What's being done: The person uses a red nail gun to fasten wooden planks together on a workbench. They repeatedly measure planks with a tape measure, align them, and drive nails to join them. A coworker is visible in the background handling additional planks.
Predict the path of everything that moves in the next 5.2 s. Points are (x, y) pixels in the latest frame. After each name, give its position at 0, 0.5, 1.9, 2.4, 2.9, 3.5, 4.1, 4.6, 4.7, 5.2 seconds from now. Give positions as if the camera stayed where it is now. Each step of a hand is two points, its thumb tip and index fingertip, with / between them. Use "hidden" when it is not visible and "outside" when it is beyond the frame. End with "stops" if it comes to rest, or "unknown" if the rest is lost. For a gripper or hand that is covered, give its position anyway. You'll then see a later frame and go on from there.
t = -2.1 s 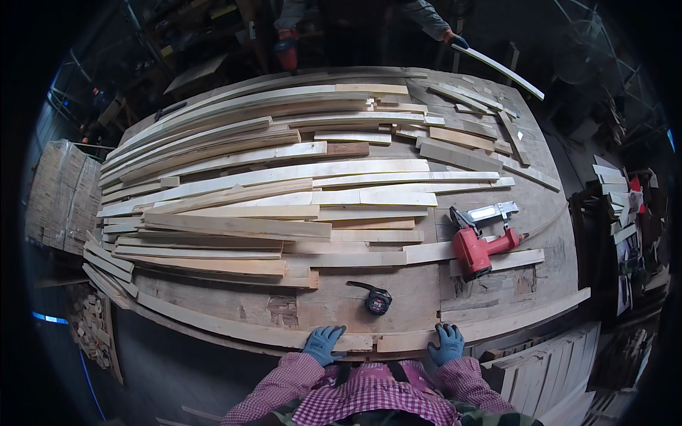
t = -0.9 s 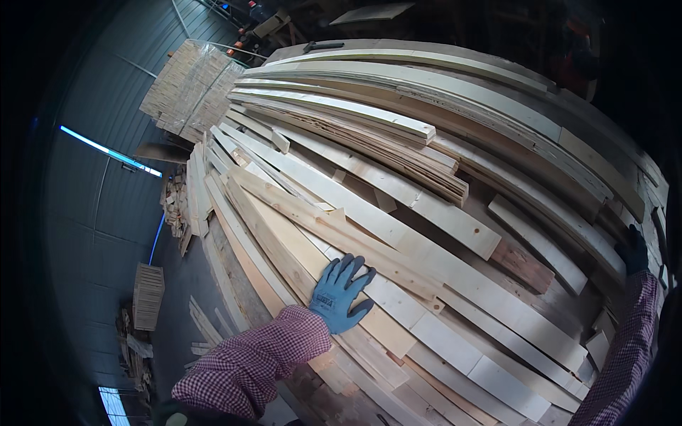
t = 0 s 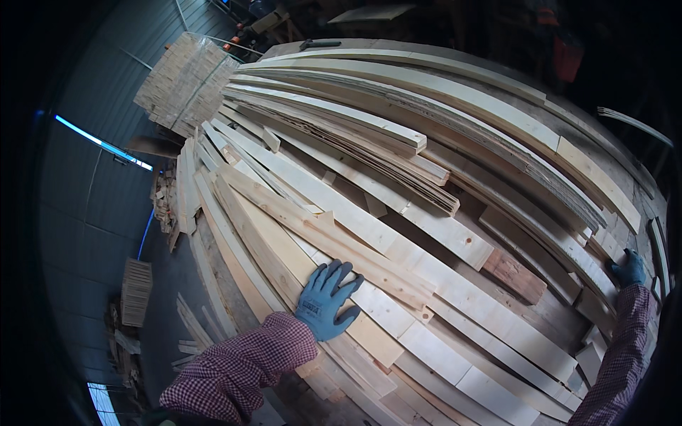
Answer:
long joined wooden plank: (501, 197) (506, 216) (510, 99) (437, 135) (212, 275) (295, 319) (281, 356) (342, 425) (347, 425) outside
left hand: (353, 308)/(360, 277) (349, 310)/(354, 279) (360, 305)/(364, 277) (367, 302)/(366, 277) (239, 211)/(286, 191) (291, 379)/(318, 391) (283, 386)/(311, 381) (293, 357)/(320, 361) (305, 357)/(324, 359) outside

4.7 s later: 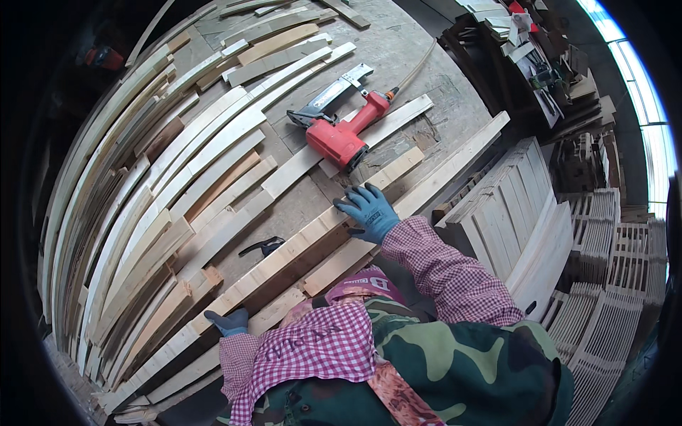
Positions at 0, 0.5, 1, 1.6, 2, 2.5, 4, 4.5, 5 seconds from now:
long joined wooden plank: (256, 279) (272, 264) (292, 269) (314, 251) (326, 249) (291, 276) (248, 304) (253, 293) (273, 297)
left hand: (206, 308)/(217, 296) (247, 286)/(269, 282) (219, 334)/(196, 307) (270, 312)/(255, 284) (284, 307)/(267, 280) (285, 316)/(255, 281) (275, 290)/(265, 284) (274, 291)/(262, 279) (294, 323)/(261, 293)
right hand: (353, 230)/(340, 199) (381, 200)/(373, 174) (356, 220)/(346, 192) (394, 207)/(381, 182) (401, 203)/(390, 183) (383, 226)/(364, 196) (392, 222)/(370, 206) (392, 202)/(369, 194) (400, 234)/(365, 203)

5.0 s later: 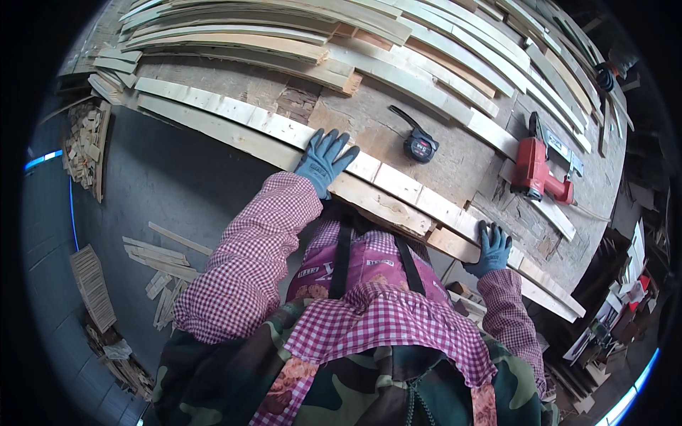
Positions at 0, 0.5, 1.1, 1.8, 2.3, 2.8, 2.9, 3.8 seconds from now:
long joined wooden plank: (352, 162) (368, 170) (389, 170) (422, 192) (443, 192) (448, 191) (447, 193) (432, 190)
left hand: (333, 197)/(356, 147) (323, 192)/(356, 146) (325, 181)/(358, 132) (315, 176)/(347, 119) (342, 155)/(362, 113) (360, 163)/(370, 125) (360, 164)/(369, 125) (357, 165)/(363, 129)
right hand: (465, 268)/(484, 223) (465, 272)/(481, 226) (465, 266)/(481, 221) (471, 239)/(477, 218) (467, 233)/(466, 254) (466, 229)/(471, 252) (463, 230)/(468, 253) (462, 235)/(464, 257)

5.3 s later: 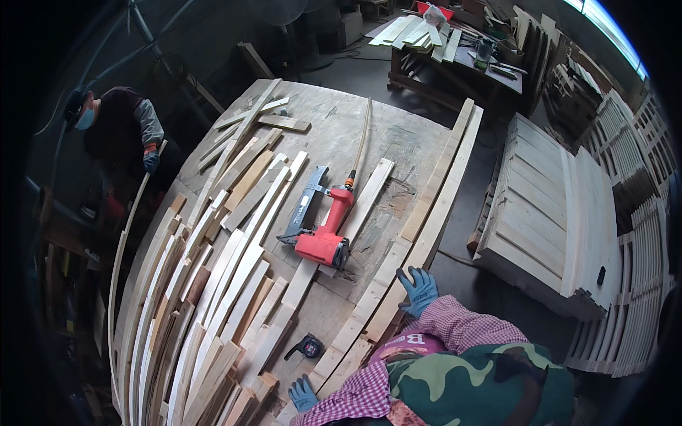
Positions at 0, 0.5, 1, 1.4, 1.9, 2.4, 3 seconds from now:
long joined wooden plank: (350, 332) (351, 337) (340, 365) (336, 366) (330, 359) (335, 348) (315, 373)
left hand: (325, 392)/(301, 377) (313, 390)/(307, 379) (337, 401)/(308, 378) (339, 396)/(310, 374) (354, 402)/(321, 397) (360, 407)/(345, 406) outside
right hand: (401, 306)/(398, 274) (383, 288)/(368, 297) (401, 290)/(369, 294) (410, 290)/(374, 284) (388, 291)/(366, 286) (386, 294)/(365, 287) (399, 308)/(371, 286)

